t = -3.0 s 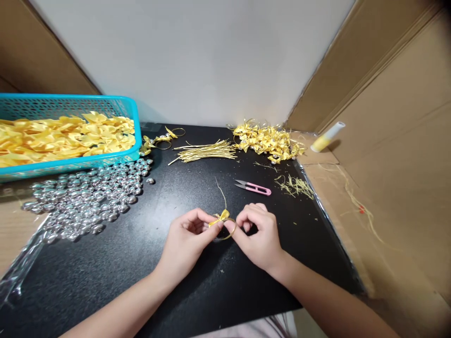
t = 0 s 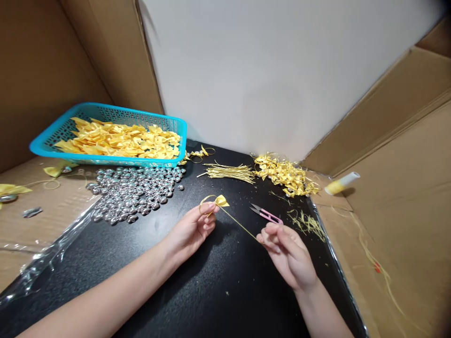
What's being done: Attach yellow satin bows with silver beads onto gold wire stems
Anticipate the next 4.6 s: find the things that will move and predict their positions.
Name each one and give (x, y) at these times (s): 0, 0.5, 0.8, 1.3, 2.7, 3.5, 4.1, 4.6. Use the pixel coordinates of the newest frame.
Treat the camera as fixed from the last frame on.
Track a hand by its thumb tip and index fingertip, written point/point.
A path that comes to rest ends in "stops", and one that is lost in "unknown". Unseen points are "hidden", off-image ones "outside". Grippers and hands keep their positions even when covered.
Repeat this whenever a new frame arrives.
yellow satin bow with silver bead and gold wire: (220, 202) (228, 211) (229, 211) (229, 212) (237, 230) (240, 233) (240, 239) (240, 239)
left hand: (218, 206)/(213, 208) (226, 213)/(224, 214) (229, 213)/(225, 218) (231, 214)/(223, 221) (237, 231)/(226, 241) (240, 234)/(227, 244) (242, 239)/(228, 248) (241, 238)/(228, 243)
right hand: (278, 227)/(266, 230) (283, 215)/(274, 218) (285, 214)/(277, 215) (267, 216)/(257, 217) (248, 242)/(248, 248) (248, 243)/(248, 250) (247, 245)/(247, 252) (249, 246)/(250, 254)

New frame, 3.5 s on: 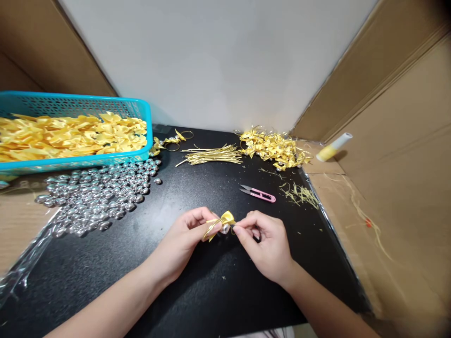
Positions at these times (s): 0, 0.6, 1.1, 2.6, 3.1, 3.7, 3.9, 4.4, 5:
yellow satin bow with silver bead and gold wire: (226, 221) (227, 226) (226, 226) (229, 230) (229, 230) (230, 231) (230, 231) (227, 225) (227, 224)
left hand: (225, 222)/(213, 234) (227, 227)/(215, 238) (226, 227)/(214, 233) (229, 232)/(216, 232) (229, 231)/(219, 236) (230, 234)/(222, 233) (230, 234)/(220, 233) (228, 226)/(217, 226) (226, 225)/(215, 225)
right hand: (237, 228)/(237, 236) (235, 231)/(237, 238) (238, 231)/(239, 239) (236, 231)/(237, 242) (239, 231)/(239, 241) (240, 231)/(241, 242) (239, 231)/(241, 243) (229, 228)/(234, 232) (227, 227)/(231, 230)

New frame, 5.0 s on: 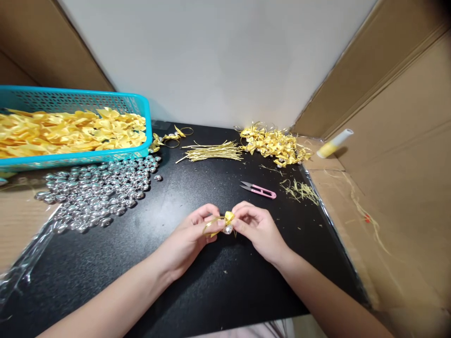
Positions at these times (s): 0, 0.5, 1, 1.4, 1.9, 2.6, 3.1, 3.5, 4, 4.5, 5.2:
yellow satin bow with silver bead and gold wire: (228, 220) (228, 219) (227, 219) (227, 220) (224, 213) (223, 212) (225, 214) (231, 224) (234, 224) stops
left hand: (227, 221)/(216, 221) (229, 220)/(216, 220) (223, 222)/(213, 228) (229, 224)/(210, 226) (223, 212)/(203, 218) (225, 212)/(215, 214) (229, 217)/(223, 217) (231, 218)/(233, 219) (235, 232)/(235, 224) (231, 223)/(229, 221) (232, 226)/(228, 225)
right hand: (229, 223)/(232, 225) (236, 217)/(235, 218) (232, 221)/(229, 216) (232, 222)/(228, 226) (283, 225)/(282, 229) (317, 223)/(322, 225) (303, 221)/(305, 221) (242, 225)/(231, 220) (244, 229)/(242, 229) (245, 231)/(245, 233) (245, 233)/(244, 237)

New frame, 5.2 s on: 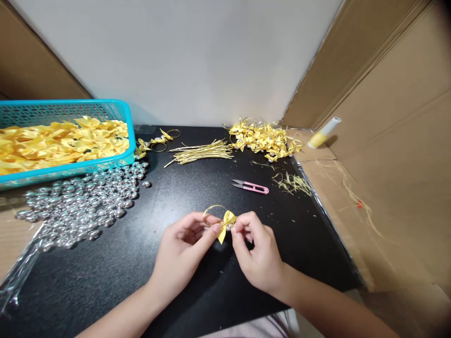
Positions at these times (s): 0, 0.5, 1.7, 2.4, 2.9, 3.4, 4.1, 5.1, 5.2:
left hand: (223, 227)/(219, 226) (224, 229)/(217, 228) (222, 225)/(217, 234) (218, 232)/(221, 232) (215, 225)/(217, 233) (219, 230)/(220, 239) (222, 235)/(224, 236) (219, 230)/(221, 233) (219, 230)/(220, 233)
right hand: (237, 232)/(235, 237) (238, 231)/(239, 235) stops

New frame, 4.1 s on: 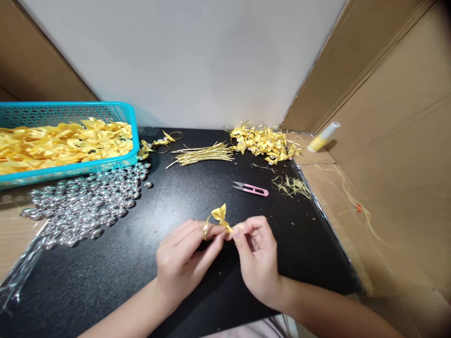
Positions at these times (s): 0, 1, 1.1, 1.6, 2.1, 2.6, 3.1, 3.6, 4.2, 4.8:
left hand: (221, 236)/(224, 237) (219, 231)/(220, 233) (219, 231)/(220, 233) (218, 228)/(221, 233) (218, 226)/(217, 225) (218, 227)/(220, 224) (217, 228)/(218, 231) (216, 225)/(217, 231) (216, 225)/(219, 229) (219, 228)/(220, 232)
right hand: (236, 230)/(240, 237) (235, 230)/(241, 237) (235, 229)/(241, 236) (234, 226)/(242, 233) (233, 223)/(242, 229) (231, 224)/(241, 230) (232, 224)/(241, 229) (231, 225)/(241, 230) (232, 224)/(240, 230) (230, 226)/(238, 228)

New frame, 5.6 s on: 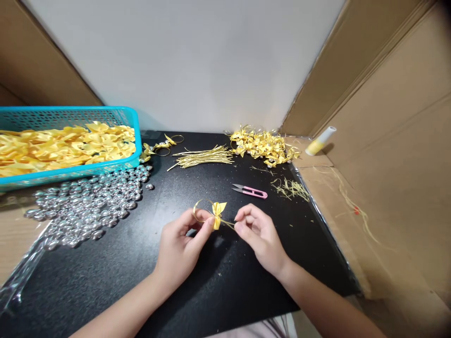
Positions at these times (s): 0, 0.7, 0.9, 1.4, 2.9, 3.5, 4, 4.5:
yellow satin bow with silver bead and gold wire: (217, 215) (225, 228) (224, 226) (225, 228) (220, 220) (225, 227) (223, 225) (229, 230)
left hand: (213, 219)/(215, 227) (219, 233)/(216, 240) (219, 232)/(216, 237) (220, 231)/(220, 236) (224, 226)/(218, 221) (229, 230)/(226, 229) (225, 229)/(224, 231) (228, 232)/(225, 229)
right hand: (234, 222)/(238, 224) (226, 226)/(220, 221) (224, 226)/(220, 227) (232, 217)/(230, 220) (259, 203)/(258, 202) (257, 204)/(256, 205) (286, 184)/(286, 181) (286, 179)/(286, 176)

